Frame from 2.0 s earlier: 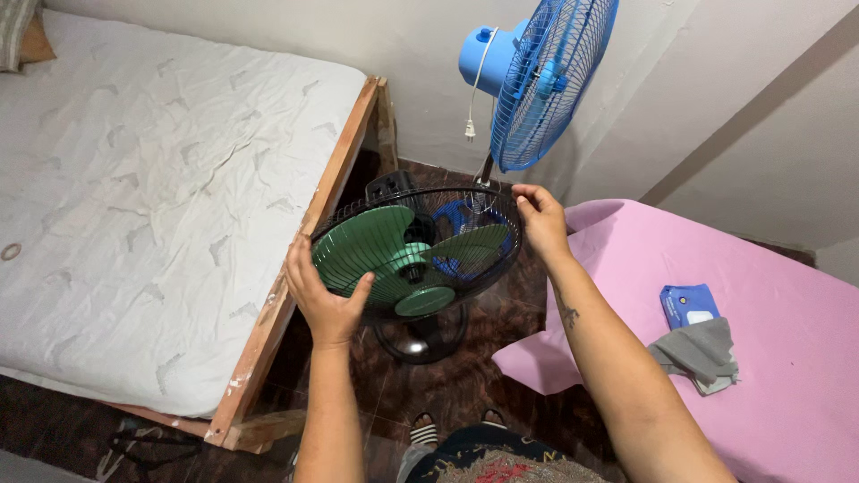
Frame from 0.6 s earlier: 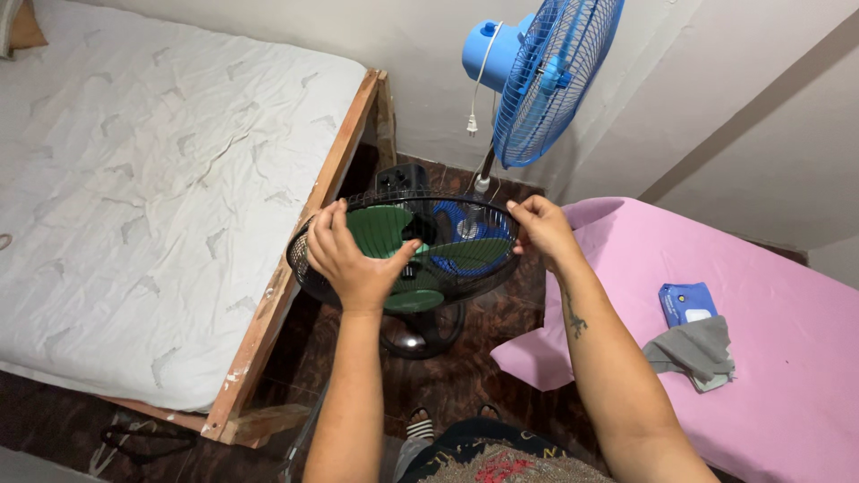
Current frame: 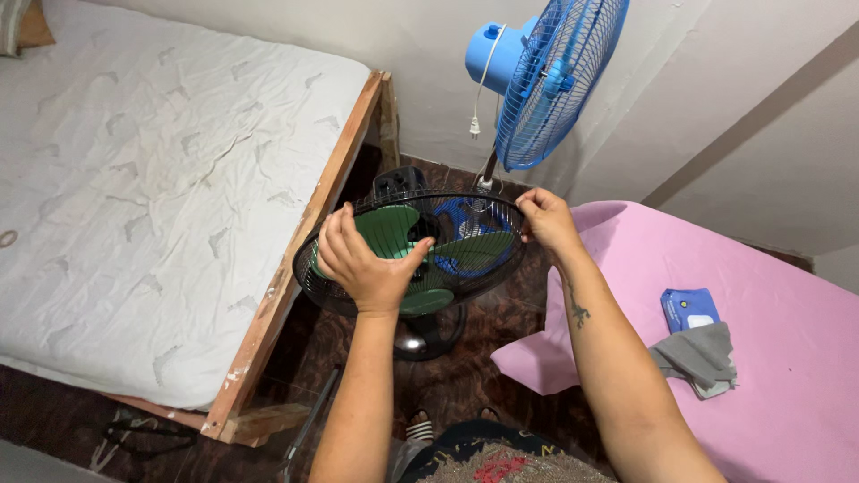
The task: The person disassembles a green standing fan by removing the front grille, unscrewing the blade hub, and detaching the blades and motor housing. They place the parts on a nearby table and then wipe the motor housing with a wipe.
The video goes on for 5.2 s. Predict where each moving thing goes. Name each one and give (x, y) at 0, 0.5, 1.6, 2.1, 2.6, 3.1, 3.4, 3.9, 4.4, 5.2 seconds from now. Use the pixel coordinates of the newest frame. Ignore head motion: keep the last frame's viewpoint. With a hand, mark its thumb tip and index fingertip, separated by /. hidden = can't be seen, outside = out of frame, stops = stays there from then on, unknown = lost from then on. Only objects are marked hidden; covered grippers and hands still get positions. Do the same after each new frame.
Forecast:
black wire front grille with green badge: (416, 266) (416, 265) (414, 263) (420, 263) (420, 261) (418, 261) (411, 261) (423, 267) (427, 263) (447, 251)
black standing fan body with rear grille: (408, 219) (407, 218) (415, 215) (422, 213) (428, 213) (427, 212) (419, 213) (432, 215) (418, 224) (401, 219)
left hand: (433, 236)/(349, 208) (434, 237)/(353, 208) (420, 234)/(345, 200) (501, 248)/(479, 204) (525, 237)/(509, 209) (521, 238)/(505, 211) (520, 238)/(505, 209) (523, 276)/(501, 220) (297, 291)/(300, 269) (354, 293)/(332, 275)
right hand: (518, 198)/(516, 205) (517, 197)/(520, 203) (536, 185)/(519, 202) (508, 186)/(508, 213) (520, 183)/(516, 222) (520, 189)/(526, 224) (522, 191)/(530, 225) (486, 236)/(505, 191) (484, 192)/(491, 163) (359, 295)/(336, 263)

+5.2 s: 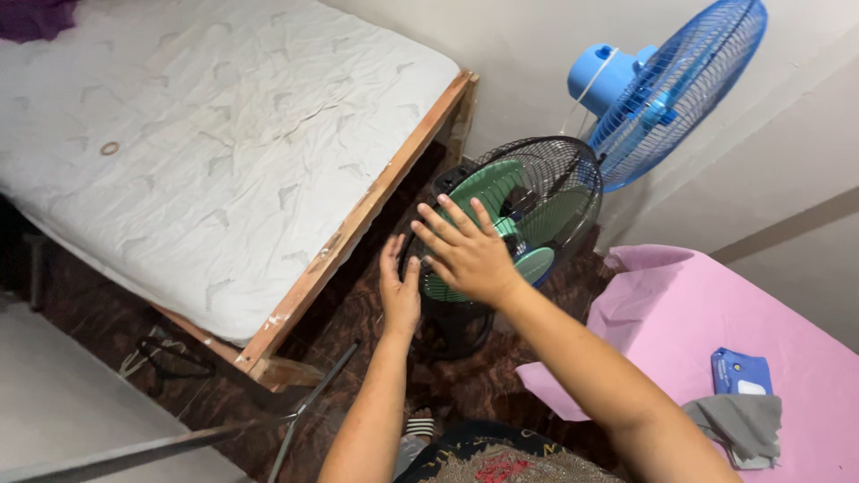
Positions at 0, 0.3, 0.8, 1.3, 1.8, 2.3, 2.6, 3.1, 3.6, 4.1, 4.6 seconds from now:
black wire front grille with green badge: (517, 239) (518, 229) (517, 221) (519, 216) (519, 230) (519, 233) (525, 228) (503, 218) (488, 228) stops
black standing fan body with rear grille: (481, 197) (489, 187) (492, 183) (490, 179) (488, 187) (493, 191) (499, 187) (486, 190) stops
left hand: (415, 258)/(397, 237) (388, 265)/(393, 254) (412, 278)/(402, 261) (418, 273)/(408, 275) (411, 282)/(396, 289) (401, 291)/(393, 276) (421, 305)/(422, 291) (408, 301)/(419, 287) (401, 319)/(412, 304) (432, 317)/(439, 306) (439, 311)/(448, 303)
right hand: (426, 256)/(414, 220) (439, 238)/(426, 203) (437, 233)/(424, 199) (436, 235)/(427, 200) (425, 249)/(420, 214) (427, 253)/(421, 217) (445, 258)/(430, 215) (542, 293)/(569, 274) (513, 295)/(496, 301) (516, 300)/(486, 301) (519, 299)/(488, 299)

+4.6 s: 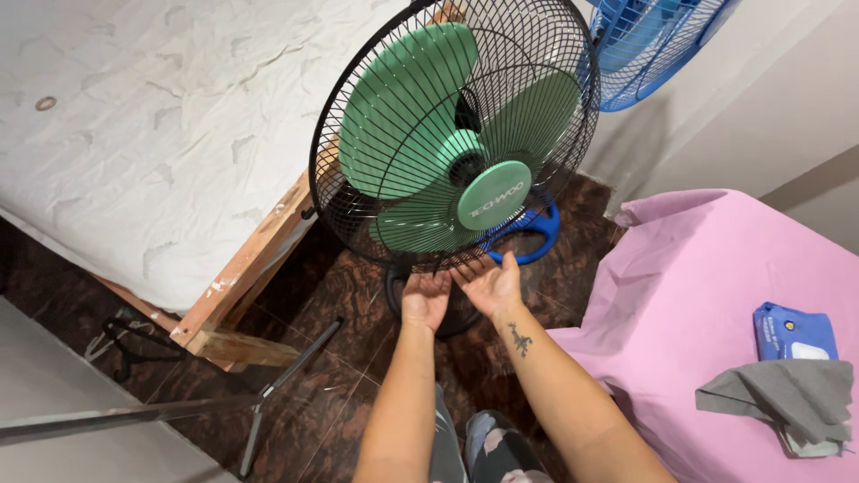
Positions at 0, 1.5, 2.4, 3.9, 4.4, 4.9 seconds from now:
black wire front grille with green badge: (471, 158) (477, 148) (476, 156) (415, 193) (428, 167) (431, 152)
black standing fan body with rear grille: (462, 113) (463, 106) (462, 114) (439, 132) (446, 112) (449, 98)
left hand: (415, 267)/(426, 258) (422, 262)/(432, 249) (420, 244)/(429, 242) (412, 254)/(445, 236) (418, 254)/(445, 241) (426, 245)/(450, 234)
right hand: (512, 247)/(473, 248) (529, 231)/(489, 204) (527, 228)/(488, 200) (550, 215)/(534, 203) (561, 182)/(541, 165) (576, 198)/(563, 188)

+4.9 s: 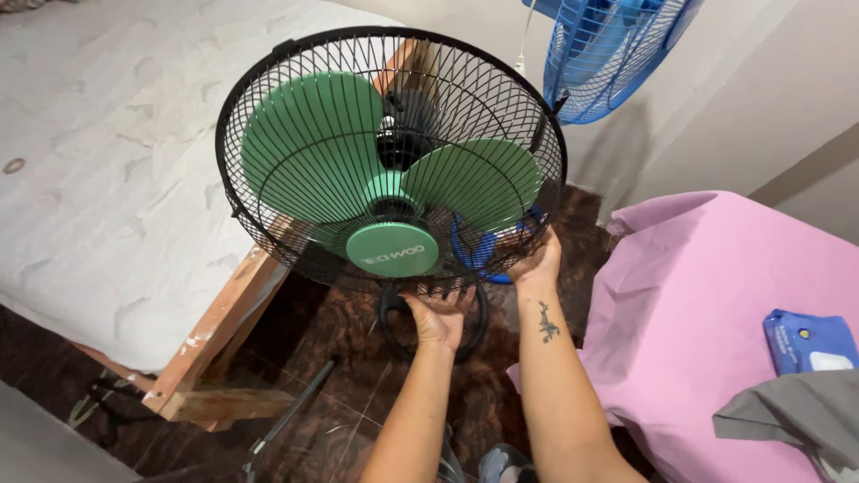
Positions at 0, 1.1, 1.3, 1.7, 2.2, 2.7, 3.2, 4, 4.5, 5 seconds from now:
black wire front grille with green badge: (392, 196) (426, 229) (429, 231) (435, 231) (436, 236) (425, 230) (430, 234) (487, 312) (657, 379) (757, 363)
black standing fan body with rear grille: (403, 141) (422, 175) (421, 177) (427, 168) stops
left hand: (398, 292)/(424, 273) (250, 250)/(267, 234) (257, 252)/(269, 231) (249, 253)/(249, 231) (244, 253)/(252, 235) (221, 245)/(256, 221) (231, 244)/(262, 221) (229, 294)/(273, 241) (466, 275)/(474, 243) (671, 268)/(659, 211)
right hand: (544, 223)/(529, 215) (527, 202)/(565, 176) (525, 203)/(562, 174) (524, 209)/(560, 183) (533, 208)/(567, 185) (540, 174)/(596, 135) (553, 179)/(608, 147) (798, 226)/(739, 188) outside outside

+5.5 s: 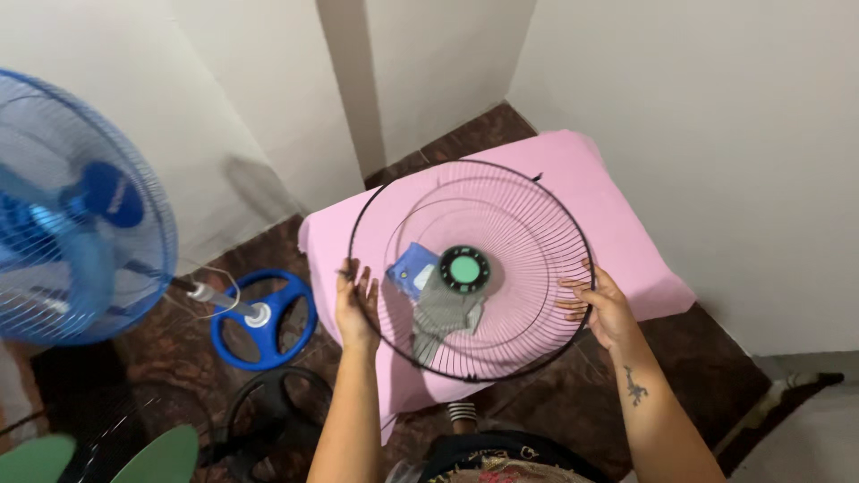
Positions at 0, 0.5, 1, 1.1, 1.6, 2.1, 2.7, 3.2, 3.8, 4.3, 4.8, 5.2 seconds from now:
black wire front grille with green badge: (467, 270) (522, 236) (528, 238) (526, 237) (524, 232) (539, 226) stops
green three-blade fan propeller: (107, 464) (107, 464) (107, 464) (107, 464) (107, 464) (107, 464) (107, 464) (107, 464) outside outside outside outside
left hand: (351, 285)/(345, 260) (448, 258)/(436, 236) (455, 259)/(445, 233) (453, 261)/(442, 236) (447, 269)/(430, 244) (419, 348)/(406, 322) outside outside outside outside outside outside
right hand: (578, 291)/(577, 261) (613, 275)/(624, 251) (616, 270)/(627, 250) (614, 268)/(625, 248) (601, 262)/(635, 245) (482, 298)/(463, 280) (314, 389)/(302, 371) outside outside outside outside outside

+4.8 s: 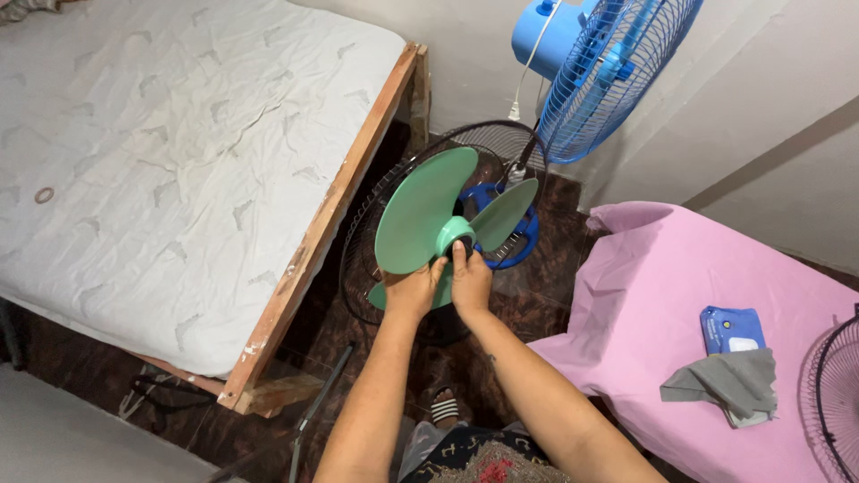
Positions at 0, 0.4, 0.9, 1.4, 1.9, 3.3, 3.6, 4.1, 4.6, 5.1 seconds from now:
black blade hub knob: (459, 247) (461, 247) (462, 246) (460, 253) (460, 250) (465, 249) (467, 243) (469, 244) (473, 239) (475, 234)
black standing fan body with rear grille: (429, 212) (429, 212) (429, 212) (429, 212) (429, 212) (429, 212) (429, 212) (429, 212) (433, 199) (423, 192)
left hand: (444, 258)/(426, 240) (443, 259)/(428, 251) (448, 266)/(428, 253) (437, 266)/(429, 259) (457, 321)/(454, 284) (454, 247)/(472, 211) (455, 242)/(470, 209) (454, 243)/(469, 208) (456, 231)/(466, 200) (461, 245)/(466, 198)
right hand: (459, 244)/(455, 252) (452, 248)/(459, 256) (456, 243)/(463, 256) (448, 260)/(470, 259) (452, 260)/(471, 253) (472, 239)/(458, 265) (468, 241)/(457, 259) (463, 245)/(464, 255) (468, 228)/(473, 243) (460, 234)/(482, 239)

